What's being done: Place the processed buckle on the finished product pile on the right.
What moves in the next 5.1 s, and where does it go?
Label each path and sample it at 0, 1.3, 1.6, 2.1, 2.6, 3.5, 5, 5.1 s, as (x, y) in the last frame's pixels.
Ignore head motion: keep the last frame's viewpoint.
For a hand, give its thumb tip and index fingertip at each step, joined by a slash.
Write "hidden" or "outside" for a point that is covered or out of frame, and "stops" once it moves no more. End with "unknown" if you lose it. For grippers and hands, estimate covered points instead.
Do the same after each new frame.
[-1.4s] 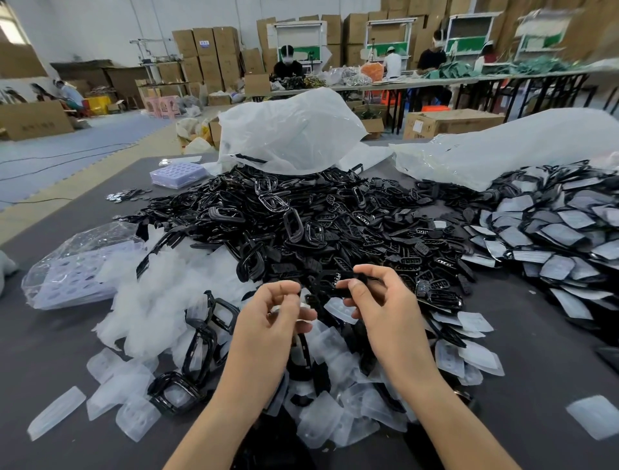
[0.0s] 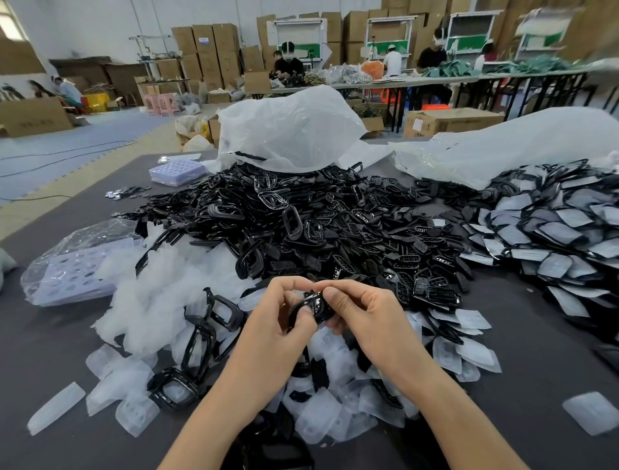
black plastic buckle: (313, 306) (350, 276) (359, 266) (326, 283) (330, 290) (324, 292) (334, 303) (335, 306)
translucent white film cover: hidden hidden hidden (292, 297) (315, 301) (320, 293) (330, 306) (332, 310)
left hand: (309, 307)/(318, 292) (326, 324)/(319, 314) (325, 325)/(316, 334) (288, 290)/(304, 277) (301, 292)/(304, 288) (302, 294)/(313, 289) (317, 305)/(328, 292) (315, 305)/(332, 291)
right hand: (326, 290)/(312, 288) (354, 275)/(353, 267) (363, 267)/(362, 259) (336, 281)/(329, 275) (318, 291)/(323, 285) (323, 291)/(318, 280) (319, 295)/(320, 293) (319, 299)/(321, 297)

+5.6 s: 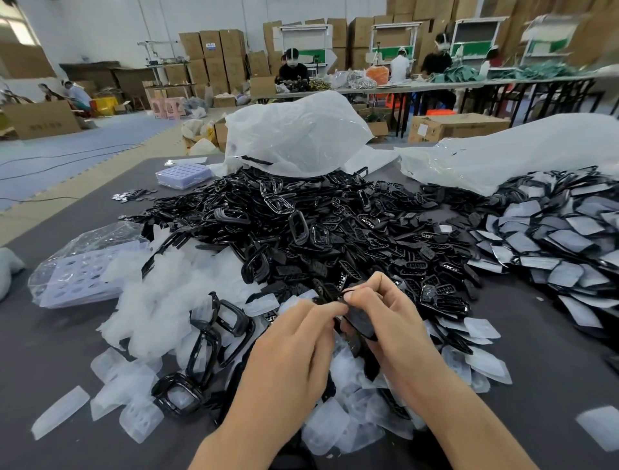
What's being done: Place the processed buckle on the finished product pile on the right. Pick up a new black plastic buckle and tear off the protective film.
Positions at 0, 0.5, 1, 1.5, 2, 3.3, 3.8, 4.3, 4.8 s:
black plastic buckle: (357, 318) (361, 313) (330, 307) (333, 308) (384, 304) hidden hidden hidden hidden
translucent white film cover: (358, 321) (360, 314) (326, 307) (329, 308) (381, 304) hidden hidden hidden hidden
left hand: (332, 321)/(347, 304) (354, 351)/(374, 338) (311, 301)/(318, 298) (308, 303)/(333, 295) (354, 305)/(370, 283) (319, 326)/(312, 309) (277, 291)/(279, 266) (342, 325)/(337, 319) (332, 332)/(325, 279)
right hand: (342, 298)/(360, 309) (345, 291)/(366, 299) (329, 300)/(318, 291) (337, 302)/(324, 294) (394, 304)/(391, 306) (347, 311)/(344, 295) (347, 297)/(335, 277) (332, 297)/(314, 321) (343, 294)/(337, 318)

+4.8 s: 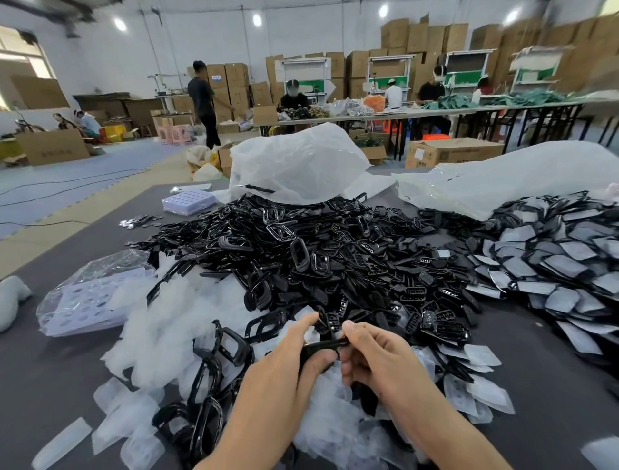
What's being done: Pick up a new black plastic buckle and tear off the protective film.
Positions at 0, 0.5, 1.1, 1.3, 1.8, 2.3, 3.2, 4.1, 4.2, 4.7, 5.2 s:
black plastic buckle: (323, 347) (329, 328) (347, 323) (345, 323) (334, 340) (321, 343) (399, 306) (355, 318) (355, 316) (359, 320) (340, 335)
small black plastic insert: hidden hidden (300, 330) (299, 329) (324, 339) hidden hidden hidden hidden hidden hidden
translucent white film cover: hidden hidden hidden hidden hidden hidden (305, 346) (319, 335) (314, 340) (319, 341) (329, 346)
left hand: (332, 362)/(325, 307) (306, 336)/(309, 322) (299, 338)/(316, 330) (300, 338)/(315, 335) (318, 340)/(321, 330) (319, 341)/(324, 326) (322, 359)/(317, 329) (311, 336)/(310, 330) (315, 340)/(317, 320) (322, 338)/(332, 335) (318, 335)/(321, 337)
right hand: (342, 323)/(337, 348) (344, 331)/(342, 313) (345, 341)/(346, 301) (346, 335)/(338, 309) (345, 324)/(328, 323) (340, 325)/(316, 322) (392, 303)/(392, 296) (353, 321)/(342, 311) (355, 320)/(344, 310) (355, 321)/(357, 313) (330, 335)/(334, 332)

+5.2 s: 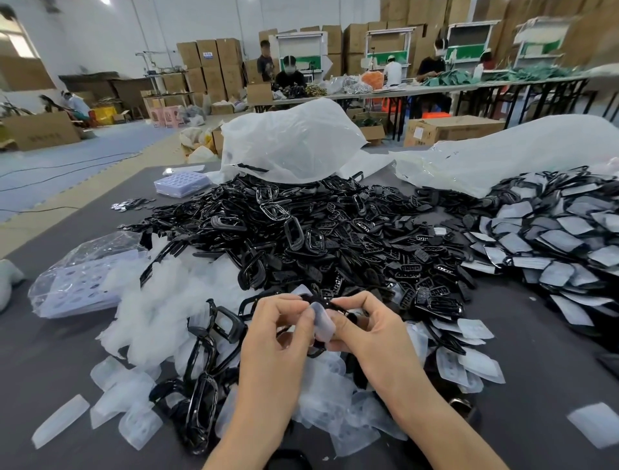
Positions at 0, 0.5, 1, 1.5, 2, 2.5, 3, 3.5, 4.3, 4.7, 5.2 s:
black plastic buckle: (334, 311) (331, 312) (334, 314) (340, 317) (333, 321) (339, 320) (343, 324) (328, 314) (342, 338) (356, 329) (358, 322)
translucent white film cover: (322, 322) (324, 313) (328, 316) (335, 317) (328, 321) (336, 321) (340, 324) (325, 314) (341, 342) (356, 332) (357, 324)
left hand: (311, 311)/(314, 313) (316, 311)/(321, 303) (314, 314)/(323, 310) (307, 317)/(331, 308) (306, 319)/(326, 309) (312, 319)/(333, 305) (323, 325)/(343, 301) (306, 317)/(323, 298) (318, 331)/(332, 299) (327, 344)/(340, 323) (321, 332)/(334, 316)
right hand: (323, 311)/(327, 308) (324, 309)/(321, 296) (324, 305)/(320, 298) (320, 313)/(326, 300) (324, 314)/(321, 303) (321, 317)/(320, 301) (325, 321)/(324, 309) (339, 304)/(322, 296) (326, 325)/(335, 329) (340, 307)/(354, 319) (343, 303)/(365, 319)

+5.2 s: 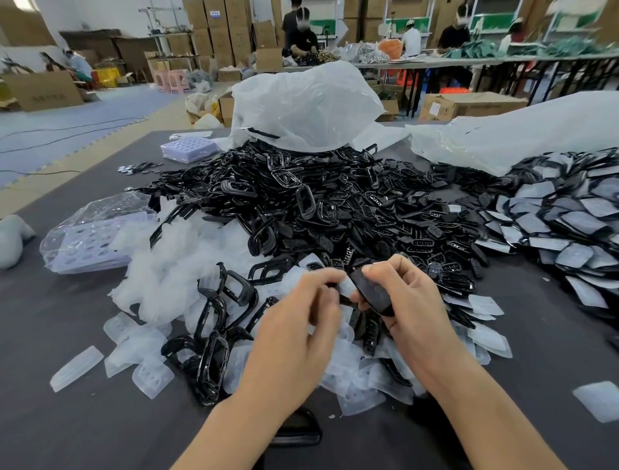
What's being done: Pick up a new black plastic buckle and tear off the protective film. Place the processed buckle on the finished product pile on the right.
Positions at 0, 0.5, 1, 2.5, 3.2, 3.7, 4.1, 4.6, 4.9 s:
black plastic buckle: (372, 290) (343, 286) (344, 288) hidden hidden hidden hidden hidden hidden
translucent white film cover: (371, 292) (339, 286) (340, 288) hidden hidden hidden hidden hidden hidden
black plastic buckle: hidden hidden hidden hidden (329, 273) (317, 279) (321, 284) (355, 256) (363, 258)
left hand: (336, 296)/(351, 281) (324, 283)/(333, 287) (326, 287)/(335, 287) (334, 382)/(329, 358) (275, 323)/(267, 277) (298, 311)/(306, 267) (306, 321)/(314, 266) (272, 304)/(267, 258) (264, 293)/(256, 236)
right hand: (358, 270)/(381, 286) (339, 282)/(335, 268) (340, 282)/(339, 277) (329, 289)/(325, 265) (333, 285)/(325, 261) (313, 290)/(322, 271) (321, 287)/(321, 264) (376, 258)/(366, 244) (379, 254)/(372, 253)

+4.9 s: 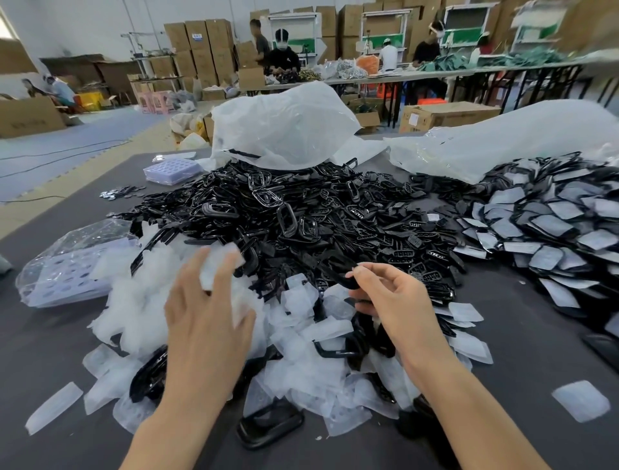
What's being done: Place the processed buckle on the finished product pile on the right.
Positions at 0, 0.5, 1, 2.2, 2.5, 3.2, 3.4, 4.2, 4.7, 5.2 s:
black plastic buckle: (342, 274) (354, 265) (353, 267) (318, 291) (313, 299) (330, 295) (335, 291) (343, 282) (348, 276) (332, 285)
small black plastic insert: hidden hidden (306, 310) (309, 291) (311, 299) hidden hidden hidden hidden hidden
translucent white film cover: hidden hidden hidden hidden hidden hidden hidden (310, 294) (319, 290) (325, 300)
left hand: (246, 315)/(235, 258) (311, 309)/(310, 334) (305, 311)/(301, 298) (298, 282)/(297, 287) (305, 295)/(313, 273) (312, 296)/(317, 290) (298, 286)/(305, 273) (294, 288)/(315, 285) (316, 297)/(320, 296) (312, 290)/(318, 291)
right hand: (357, 269)/(351, 268) (377, 263)/(372, 258) (376, 266)/(370, 258) (332, 284)/(321, 273) (330, 288)/(321, 273) (322, 298)/(323, 287) (333, 288)/(334, 283) (341, 283)/(341, 278) (348, 278)/(348, 271) (322, 287)/(330, 285)

